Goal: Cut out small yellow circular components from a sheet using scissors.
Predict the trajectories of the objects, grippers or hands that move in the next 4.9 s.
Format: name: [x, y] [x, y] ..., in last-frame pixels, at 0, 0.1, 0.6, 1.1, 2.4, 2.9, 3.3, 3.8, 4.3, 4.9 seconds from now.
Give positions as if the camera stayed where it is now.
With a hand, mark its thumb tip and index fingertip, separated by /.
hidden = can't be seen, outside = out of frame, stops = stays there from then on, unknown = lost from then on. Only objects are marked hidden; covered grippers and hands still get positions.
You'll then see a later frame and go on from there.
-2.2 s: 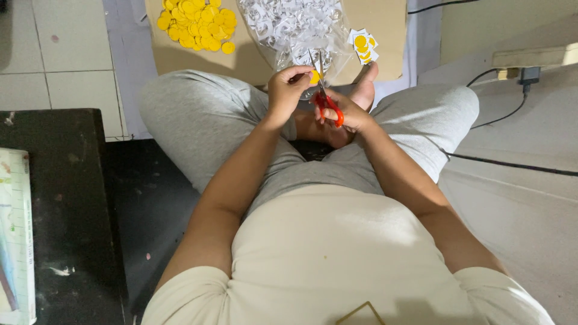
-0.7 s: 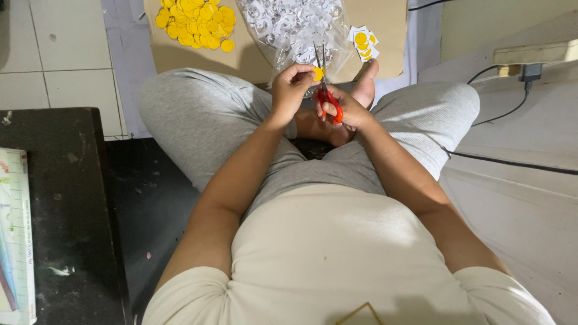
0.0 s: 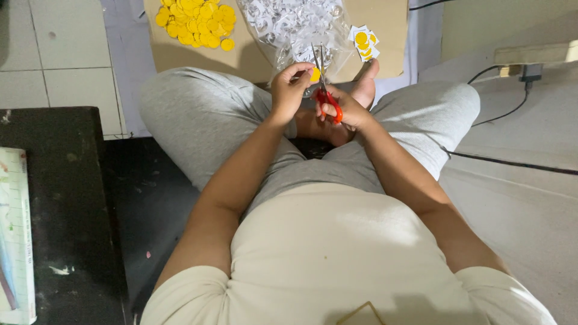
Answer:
red-handled scissors: [324, 91] [324, 92] [325, 93] [324, 92] [331, 88] [381, 50] [358, 34] [348, 33] [372, 32] [385, 36]
left hand: [311, 71]/[312, 64] [311, 71]/[312, 64] [311, 71]/[313, 65] [311, 70]/[313, 64] [175, 21]/[155, 12] [257, 51]/[260, 47] [293, 82]/[285, 59] [288, 79]/[280, 53] [302, 78]/[294, 64] [342, 102]/[340, 93]
right hand: [320, 106]/[314, 98] [321, 107]/[313, 98] [321, 110]/[313, 100] [316, 111]/[314, 101] [317, 107]/[321, 92] [373, 63]/[382, 48] [363, 47]/[367, 23] [350, 50]/[359, 27] [355, 46]/[373, 25] [361, 48]/[381, 29]

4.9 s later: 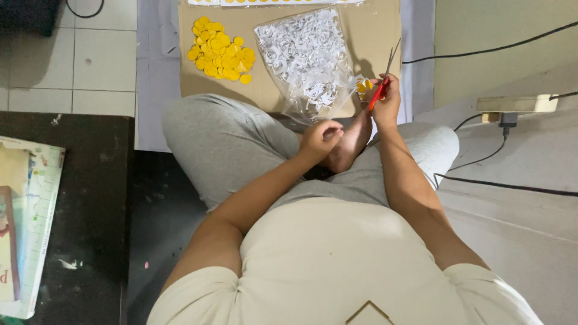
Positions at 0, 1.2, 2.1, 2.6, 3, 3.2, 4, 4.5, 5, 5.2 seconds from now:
red-handled scissors: [384, 81] [348, 128] [343, 122] [334, 125] [335, 124] [339, 119] [341, 117] [335, 122] stops
yellow circle on a white paper square: [367, 85] [338, 131] [331, 120] [324, 115] [320, 111] [320, 109] [319, 112] [327, 115] stops
left hand: [344, 134]/[343, 126] [336, 121]/[340, 122] [333, 112]/[335, 115] [325, 110]/[324, 108] [318, 105]/[321, 104] [318, 104]/[321, 102] [320, 104]/[327, 105] [333, 104]/[333, 105] [330, 107]/[338, 110] [333, 109]/[340, 114]
right hand: [363, 89]/[381, 75] [336, 138]/[347, 119] [330, 126]/[343, 111] [316, 144]/[326, 116] [322, 141]/[328, 121] [324, 137]/[331, 118] [328, 129]/[332, 117] [329, 129]/[328, 131] [332, 135]/[325, 132] [334, 143]/[321, 133]

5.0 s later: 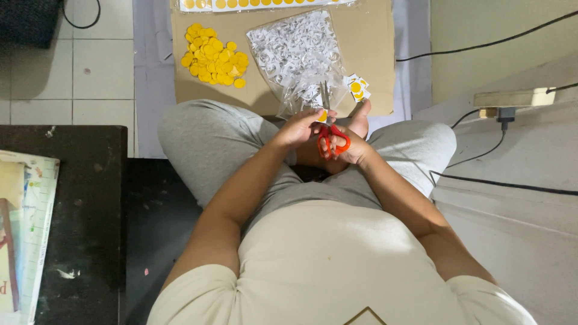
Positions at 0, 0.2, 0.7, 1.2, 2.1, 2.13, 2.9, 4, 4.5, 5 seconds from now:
red-handled scissors: [328, 124] [329, 125] [335, 123] [343, 125] [339, 121] [339, 121] [340, 121] [337, 122] [340, 119] [340, 119]
yellow circle on a white paper square: [322, 116] [322, 118] [318, 109] [315, 105] [319, 99] [320, 99] [323, 103] [326, 101] [330, 102] [332, 101]
left hand: [326, 109]/[334, 112] [329, 111]/[336, 116] [317, 101]/[322, 100] [312, 107]/[310, 95] [314, 103]/[313, 98] [314, 103]/[314, 99] [318, 105]/[317, 102] [322, 104]/[321, 92] [326, 105]/[326, 95] [328, 104]/[328, 94]
right hand: [329, 136]/[322, 134] [331, 144]/[318, 135] [323, 140]/[326, 126] stops

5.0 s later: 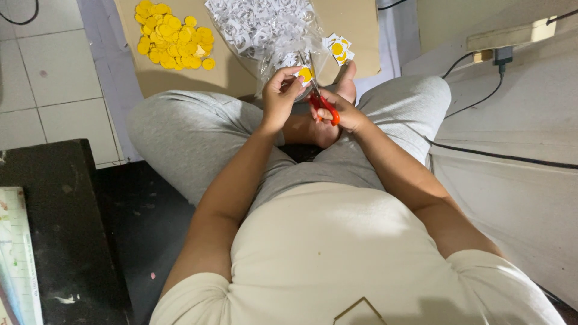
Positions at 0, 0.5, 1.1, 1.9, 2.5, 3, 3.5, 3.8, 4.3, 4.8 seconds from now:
right hand: [316, 111]/[307, 100] [312, 109]/[308, 100] [315, 109]/[313, 101] [321, 100]/[315, 100] [318, 102]/[316, 103] [317, 101]/[316, 103] [317, 103]/[314, 102] [319, 102]/[317, 102] [316, 103]/[315, 101] [314, 104]/[314, 102]

